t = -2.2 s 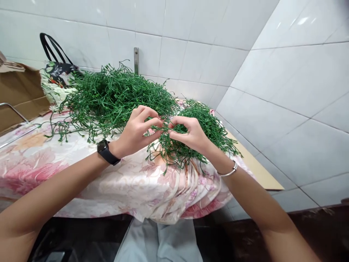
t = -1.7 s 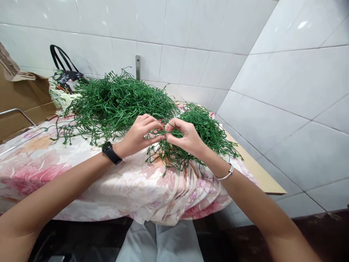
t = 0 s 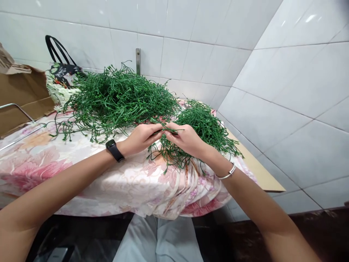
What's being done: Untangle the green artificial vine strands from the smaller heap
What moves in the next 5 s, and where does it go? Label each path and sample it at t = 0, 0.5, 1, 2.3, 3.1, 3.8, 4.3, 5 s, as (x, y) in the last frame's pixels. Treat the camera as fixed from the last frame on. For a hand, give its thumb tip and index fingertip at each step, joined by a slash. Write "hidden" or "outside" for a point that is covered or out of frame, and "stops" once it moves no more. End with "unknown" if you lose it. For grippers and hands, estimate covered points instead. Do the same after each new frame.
right hand: (166, 132)/(164, 132) (165, 133)/(166, 133) (164, 132)/(163, 131) (199, 87)/(196, 90) (232, 75)/(220, 77) (144, 140)/(127, 126) (125, 127)/(110, 123) (133, 143)/(124, 121)

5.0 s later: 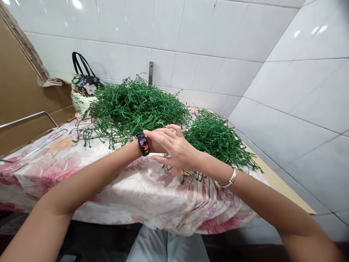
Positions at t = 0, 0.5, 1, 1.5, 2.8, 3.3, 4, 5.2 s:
left hand: (166, 148)/(160, 119) (180, 144)/(178, 146) (177, 126)/(176, 127) (173, 118)/(175, 122) (185, 129)/(179, 134) (183, 131)/(178, 136) (180, 137)/(177, 140) (175, 121)/(178, 127)
right hand: (153, 155)/(146, 134) (122, 177)/(109, 145) (183, 132)/(179, 112) (184, 135)/(182, 134) (185, 131)/(184, 132) (184, 131)/(181, 132) (181, 139)/(180, 136) (194, 125)/(192, 130)

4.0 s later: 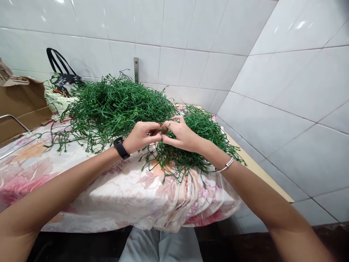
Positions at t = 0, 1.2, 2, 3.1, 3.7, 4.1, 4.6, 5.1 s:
green artificial vine strand: (162, 129) (166, 123) (163, 125) (164, 118) (166, 117) (159, 125) (164, 121) (161, 125)
left hand: (161, 134)/(158, 137) (154, 116)/(158, 123) (161, 124)/(161, 125) (157, 120)/(157, 119) (162, 124)/(163, 124) (159, 124)/(159, 124) (161, 124)/(160, 126) (159, 126)/(161, 123)
right hand: (162, 136)/(162, 133) (174, 121)/(174, 125) (168, 123)/(169, 127) (175, 110)/(173, 115) (170, 115)/(166, 117) (159, 131)/(160, 122) (169, 116)/(166, 124) (161, 127)/(162, 131)

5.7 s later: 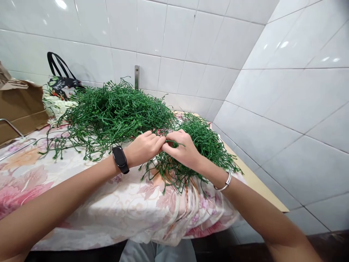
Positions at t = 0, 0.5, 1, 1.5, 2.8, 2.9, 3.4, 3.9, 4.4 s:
green artificial vine strand: (170, 142) (171, 145) (171, 144) (167, 141) (163, 143) (161, 143) (151, 136) (160, 132) (161, 131)
left hand: (165, 146)/(162, 144) (169, 151)/(163, 150) (167, 146)/(163, 144) (162, 141)/(164, 139) (168, 145)/(148, 152) (168, 145)/(146, 152) (154, 124)/(135, 132) (153, 126)/(148, 138) (158, 133)/(163, 128)
right hand: (165, 143)/(172, 148) (169, 148)/(174, 151) (167, 144)/(170, 148) (164, 142)/(163, 142) (165, 151)/(171, 155) (166, 151)/(171, 154) (169, 152)/(169, 159) (170, 131)/(164, 127) (168, 132)/(164, 128)

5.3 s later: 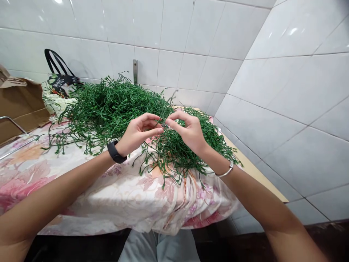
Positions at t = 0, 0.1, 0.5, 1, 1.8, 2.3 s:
green artificial vine strand: (166, 119) (170, 108) (174, 103) (161, 95) (174, 74) hidden
left hand: (163, 130)/(161, 120) (162, 131)/(161, 121) (158, 121)/(159, 125) (153, 114)/(158, 125) (161, 127)/(162, 132) (168, 155)/(164, 154)
right hand: (169, 120)/(169, 124) (173, 115)/(172, 119) (178, 109)/(174, 110) (170, 117)/(163, 122) (195, 95)/(190, 98) (190, 99)/(191, 101)

